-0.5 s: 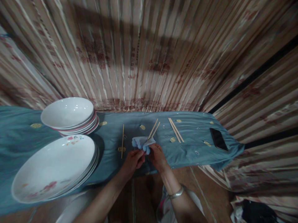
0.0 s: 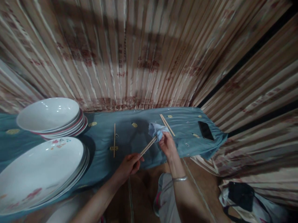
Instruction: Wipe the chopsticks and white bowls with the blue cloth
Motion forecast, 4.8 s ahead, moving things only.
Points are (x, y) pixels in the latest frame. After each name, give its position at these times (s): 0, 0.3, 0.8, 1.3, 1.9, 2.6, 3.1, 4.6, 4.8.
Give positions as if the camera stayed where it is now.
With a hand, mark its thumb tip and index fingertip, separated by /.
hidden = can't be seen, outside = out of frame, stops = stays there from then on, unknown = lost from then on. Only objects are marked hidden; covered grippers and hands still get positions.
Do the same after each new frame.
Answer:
light blue cloth: (157, 130) (155, 132) (138, 141) (155, 132) (138, 142) (136, 162) (133, 169) (135, 165) (135, 164)
pair of wooden chopsticks: (150, 144) (148, 145) (144, 136) (148, 145) (144, 135) (136, 149) (128, 146) (135, 149) (136, 148)
left hand: (142, 153)/(143, 161) (141, 153)/(142, 161) (138, 149)/(140, 156) (142, 154)/(143, 157) (141, 149)/(141, 156) (135, 142)/(137, 144) (128, 139)/(130, 141) (137, 143)/(136, 145) (138, 144)/(137, 144)
right hand: (161, 132)/(165, 134) (158, 133)/(161, 136) (142, 141)/(143, 145) (159, 133)/(164, 137) (142, 141)/(143, 145) (137, 155)/(136, 157) (133, 161)/(134, 164) (136, 157)/(136, 160) (136, 156)/(136, 158)

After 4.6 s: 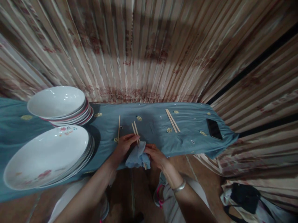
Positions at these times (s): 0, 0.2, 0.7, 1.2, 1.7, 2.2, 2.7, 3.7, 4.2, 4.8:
light blue cloth: (138, 157) (138, 157) (137, 158) (146, 159) (158, 147) (155, 157) (151, 153) (160, 160) (157, 156) (173, 158)
pair of wooden chopsticks: (139, 142) (140, 141) (135, 138) (130, 135) (136, 137) (141, 139) (144, 137) (150, 137) (151, 137) (165, 133)
left hand: (140, 136)/(140, 138) (142, 137)/(141, 137) (137, 134)/(137, 134) (130, 129)/(130, 129) (138, 132)/(138, 133) (143, 133)/(143, 136) (146, 133)/(145, 136) (151, 134)/(150, 132) (154, 134)/(152, 133) (156, 138)/(153, 135)
right hand: (139, 150)/(139, 152) (140, 148)/(139, 150) (138, 150)/(138, 151) (146, 153)/(145, 154) (160, 140)/(157, 132) (148, 142)/(146, 143) (146, 144)/(144, 144) (152, 142)/(149, 144) (152, 143)/(149, 144) (166, 139)/(163, 141)

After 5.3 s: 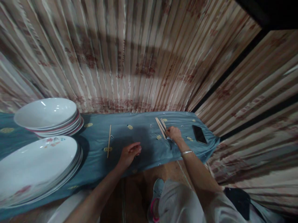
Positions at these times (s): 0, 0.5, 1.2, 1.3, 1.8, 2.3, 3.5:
light blue cloth: (169, 139) (169, 141) (159, 150) (149, 152) (135, 144) (135, 146) (148, 139)
single wooden chopstick: (109, 141) (109, 141) (109, 141) (108, 143) (112, 143) (132, 141) (141, 145)
left hand: (142, 148)/(141, 144) (138, 148)/(137, 144) (118, 149)/(119, 143) (113, 150)/(114, 146) (107, 153)/(110, 151) (127, 154)/(127, 152) (133, 154)/(134, 157)
right hand: (167, 131)/(169, 132) (165, 128)/(166, 129) (151, 134)/(151, 139) (148, 134)/(145, 138) (140, 137)/(137, 138) (139, 136)/(139, 138) (149, 134)/(150, 135)

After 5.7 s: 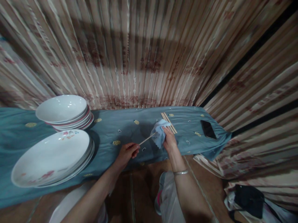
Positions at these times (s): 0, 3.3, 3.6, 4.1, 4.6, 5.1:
light blue cloth: (160, 133) (151, 137) (143, 142) (141, 154) (139, 160) (141, 156)
single wooden chopstick: (149, 138) (151, 133) (148, 130) (137, 138) (130, 138) (138, 142)
left hand: (141, 145)/(140, 148) (143, 141)/(143, 148) (141, 141)/(140, 148) (136, 135)/(137, 136) (131, 134)/(131, 134) (139, 140)/(138, 141)
right hand: (161, 127)/(161, 127) (152, 131)/(153, 133) (144, 136)/(146, 139) (139, 147)/(139, 147) (136, 153)/(134, 155) (138, 148)/(137, 148)

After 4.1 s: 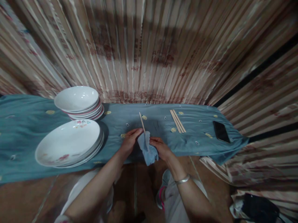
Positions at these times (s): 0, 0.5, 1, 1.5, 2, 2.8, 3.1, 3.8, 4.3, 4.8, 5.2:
light blue cloth: (148, 149) (145, 154) (147, 151) (146, 154) (146, 153) (147, 152) (147, 157) (148, 153) (151, 158) (160, 149) (165, 157)
single wooden chopstick: (145, 133) (137, 132) (145, 137) (139, 132) (141, 135) (143, 135) (138, 132) (142, 136) (134, 129) (139, 131) (144, 131)
left hand: (144, 130)/(144, 130) (139, 128)/(139, 128) (147, 134)/(145, 136) (141, 130)/(139, 132) (143, 132)/(143, 132) (144, 132)/(144, 132) (140, 129)/(138, 130) (144, 133)/(144, 133) (135, 126)/(134, 126) (139, 128)/(138, 128) (145, 128)/(144, 129)
right hand: (146, 142)/(145, 142) (143, 147)/(141, 149) (145, 142)/(144, 143) (143, 148)/(142, 148) (143, 146)/(143, 147) (144, 146)/(144, 147) (143, 151)/(144, 151) (144, 145)/(144, 146) (146, 150)/(146, 151) (157, 141)/(155, 135) (156, 143)/(154, 145)

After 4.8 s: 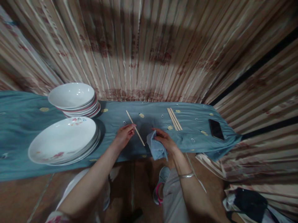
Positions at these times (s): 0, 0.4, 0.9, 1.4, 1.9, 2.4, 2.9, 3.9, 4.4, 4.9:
light blue cloth: (156, 146) (161, 154) (162, 154) (176, 142) (180, 140) (179, 138) (179, 140) (141, 143) (134, 142) (125, 142)
single wooden chopstick: (136, 128) (141, 129) (147, 126) (174, 118) (177, 119) (176, 120) (176, 120) (174, 123) stops
left hand: (136, 125)/(135, 126) (141, 126)/(140, 127) (147, 125)/(145, 124) (161, 141)/(162, 135) (161, 147)/(164, 140) (160, 147)/(164, 140) (159, 148)/(162, 141) (140, 144)/(141, 139) (129, 145)/(134, 136) (121, 144)/(123, 134)
right hand: (154, 138)/(151, 132) (153, 140)/(151, 142) (153, 142)/(153, 146) (176, 130)/(174, 132) (182, 128)/(181, 130) (181, 128)/(181, 129) (180, 127)/(179, 128) (148, 131)/(145, 127) (135, 134)/(134, 130) (131, 131)/(127, 133)

